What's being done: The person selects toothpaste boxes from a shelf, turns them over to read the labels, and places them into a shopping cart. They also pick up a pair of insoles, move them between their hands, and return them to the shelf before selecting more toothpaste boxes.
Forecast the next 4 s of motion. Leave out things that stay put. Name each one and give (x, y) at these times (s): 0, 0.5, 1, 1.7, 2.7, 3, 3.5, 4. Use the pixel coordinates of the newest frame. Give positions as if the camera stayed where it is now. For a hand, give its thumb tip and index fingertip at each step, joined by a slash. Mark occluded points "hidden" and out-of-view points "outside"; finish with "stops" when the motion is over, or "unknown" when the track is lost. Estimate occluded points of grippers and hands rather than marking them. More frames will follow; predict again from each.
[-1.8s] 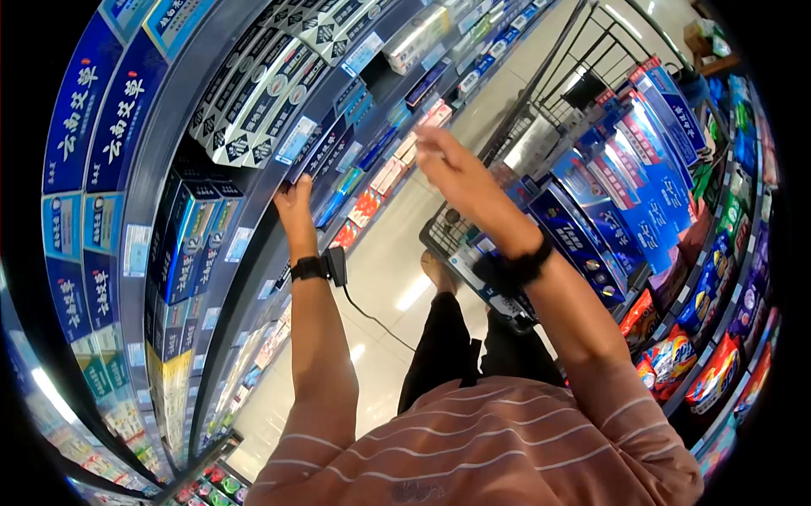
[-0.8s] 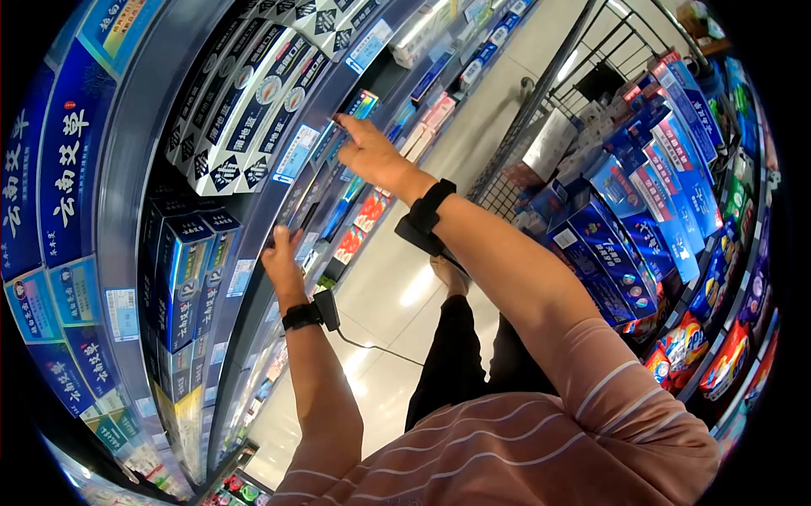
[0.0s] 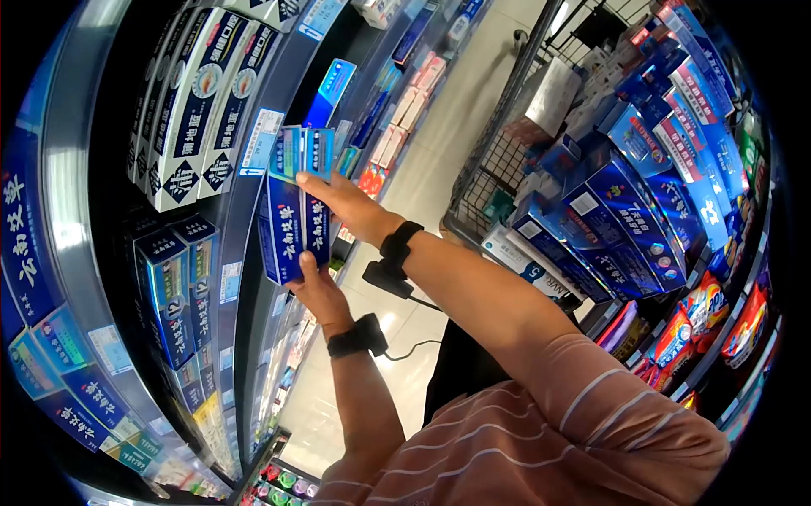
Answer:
pair of blue toothpaste boxes: (298, 202) (334, 215) (404, 223) (430, 232) (639, 225) (730, 173) (733, 100) (723, 86)
single blue toothpaste box: (323, 106) (323, 106) (323, 106) (322, 111) (700, 281) (762, 185) hidden (722, 69)
left hand: (303, 254)/(286, 249) (365, 272)/(335, 265) (434, 325)/(383, 279) (315, 156)/(281, 146) (639, 395)/(615, 347) (765, 280)/(748, 248) unknown
right hand: (301, 176)/(301, 180) (351, 184)/(332, 180) (444, 182)/(394, 188) (473, 194)/(414, 202) (752, 260)/(708, 241) unknown

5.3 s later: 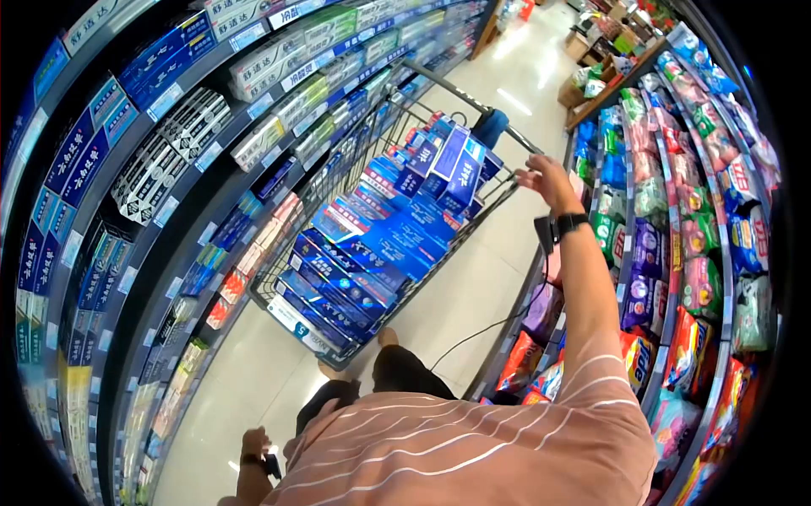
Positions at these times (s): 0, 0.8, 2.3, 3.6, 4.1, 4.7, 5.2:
blue and grey cloth: (489, 126) (501, 120) (134, 391) (185, 249) (227, 196) (172, 232) (127, 354)
left hand: (267, 432)/(266, 435) (314, 476)/(320, 479) (139, 396)/(129, 391) (185, 262)/(173, 253) (230, 197)/(224, 186) (171, 232)/(163, 224) (122, 348)/(121, 347)
right hand: (533, 156)/(528, 157) (521, 104)/(521, 106) (232, 419)/(234, 420) (291, 391)/(291, 394) (305, 387)/(303, 388) (290, 396)/(288, 399) (244, 433)/(246, 435)

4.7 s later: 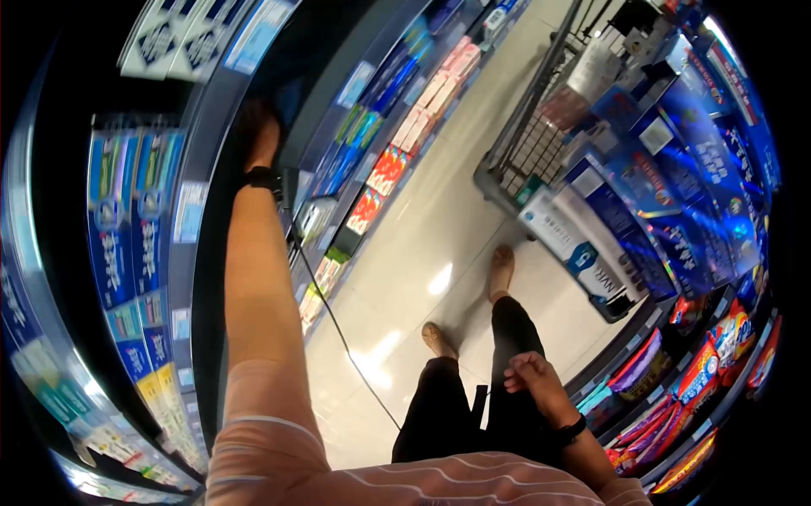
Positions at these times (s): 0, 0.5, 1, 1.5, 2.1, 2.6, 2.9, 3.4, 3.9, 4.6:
blue and grey cloth: (276, 108) (229, 307) (229, 313) (222, 354) (221, 359) (220, 364) (218, 378) (221, 385) hidden hidden
left hand: (274, 106)/(258, 100) (219, 303)/(219, 297) (221, 321)/(213, 302) (223, 362)/(218, 355) (195, 344)/(187, 331) (222, 376)/(222, 356) (215, 387)/(210, 372) (226, 396)/(223, 378) (211, 404)/(212, 395) (196, 376)/(185, 366)
right hand: (520, 361)/(513, 363) (434, 417)/(433, 416) (239, 401)/(240, 389) (250, 437)/(248, 424) (235, 427)/(234, 418) (246, 445)/(245, 437) (245, 451)/(245, 445) (252, 459)/(253, 452) (252, 469)/(253, 461) (242, 458)/(242, 452)

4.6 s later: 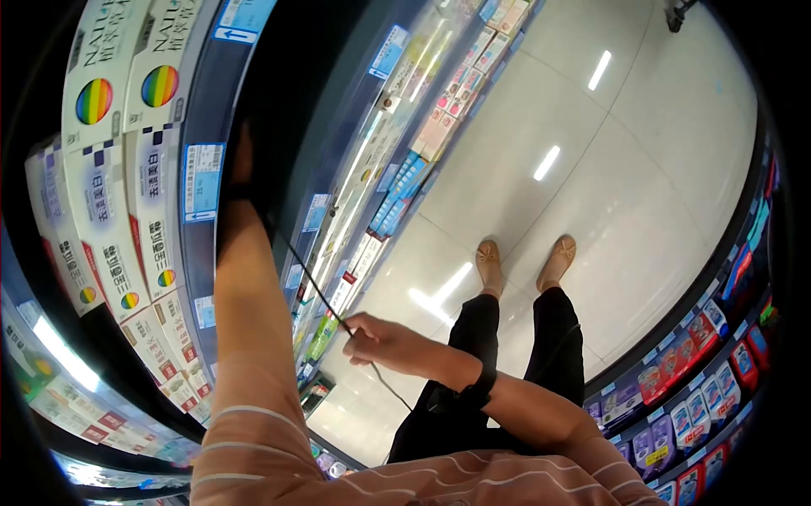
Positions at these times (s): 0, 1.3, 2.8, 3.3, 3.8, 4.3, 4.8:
blue and grey cloth: hidden (286, 193) (263, 297) (258, 320) (255, 338) hidden hidden
left hand: (247, 129)/(228, 122) (268, 193)/(263, 178) (258, 306)/(251, 283) (226, 315)/(215, 307) (261, 350)/(254, 331) (242, 352)/(235, 343) (230, 336)/(222, 328)
right hand: (346, 347)/(342, 334) (337, 404)/(336, 391) (326, 442)/(324, 432) (297, 436)/(298, 428) (287, 444)/(290, 435) stops

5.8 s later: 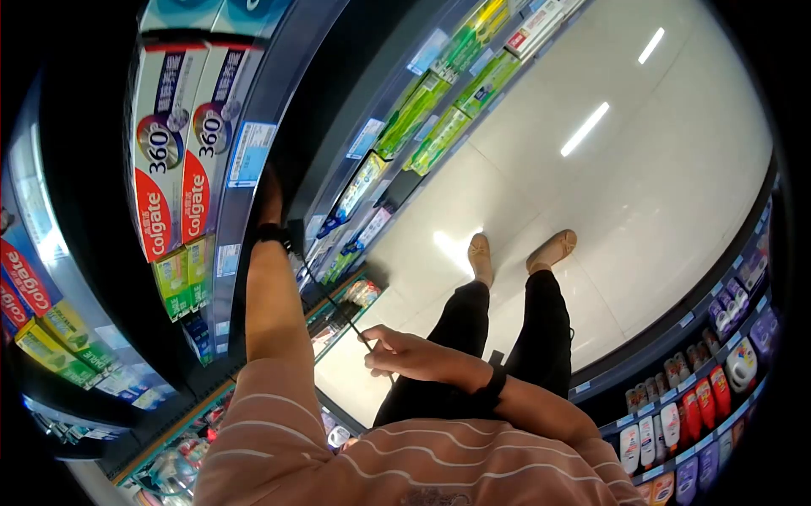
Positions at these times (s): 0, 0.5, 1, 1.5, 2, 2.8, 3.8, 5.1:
blue and grey cloth: hidden (298, 150) (302, 183) (267, 275) (261, 205) hidden (283, 238) (303, 380)
left hand: (269, 168)/(260, 159) (282, 150)/(266, 132) (297, 189)/(300, 183) (265, 279)/(271, 270) (261, 209)/(248, 190) (236, 272)/(226, 267) (287, 242)/(288, 236) (260, 376)/(273, 374)
right hand: (367, 359)/(362, 342) (327, 365)/(328, 350) (336, 404)/(336, 389) (337, 411)/(336, 400) (298, 370)/(303, 356) (314, 374)/(315, 369) (358, 429)/(362, 418) (323, 379)/(323, 366)

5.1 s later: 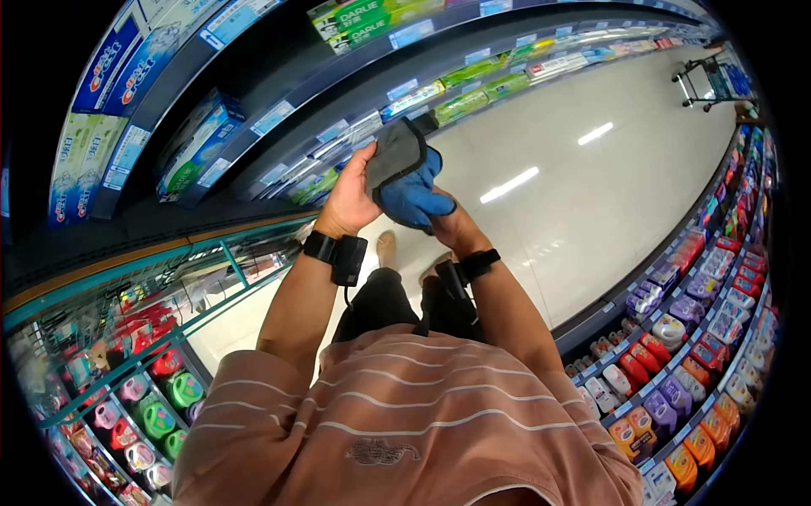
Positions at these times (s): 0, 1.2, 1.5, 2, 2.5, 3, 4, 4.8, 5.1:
blue and grey cloth: (408, 175) (291, 140) (357, 93) (265, 160) (441, 51) (558, 19) (658, 18) (687, 23) (693, 24)
left hand: (371, 143)/(401, 141) (308, 133)/(294, 128) (351, 104)/(353, 90) (273, 154)/(264, 153) (455, 51)/(432, 44) (571, 24)/(552, 14) (665, 25)/(653, 13) (690, 27)/(683, 19) (696, 28)/(690, 20)
right hand: (421, 187)/(407, 185) (434, 220)/(426, 221) (428, 222)/(420, 224) (448, 222)/(439, 223) (572, 178)/(559, 178) (655, 163)/(646, 163) (717, 95)/(713, 94) (726, 72)/(722, 70) (726, 71)/(723, 71)

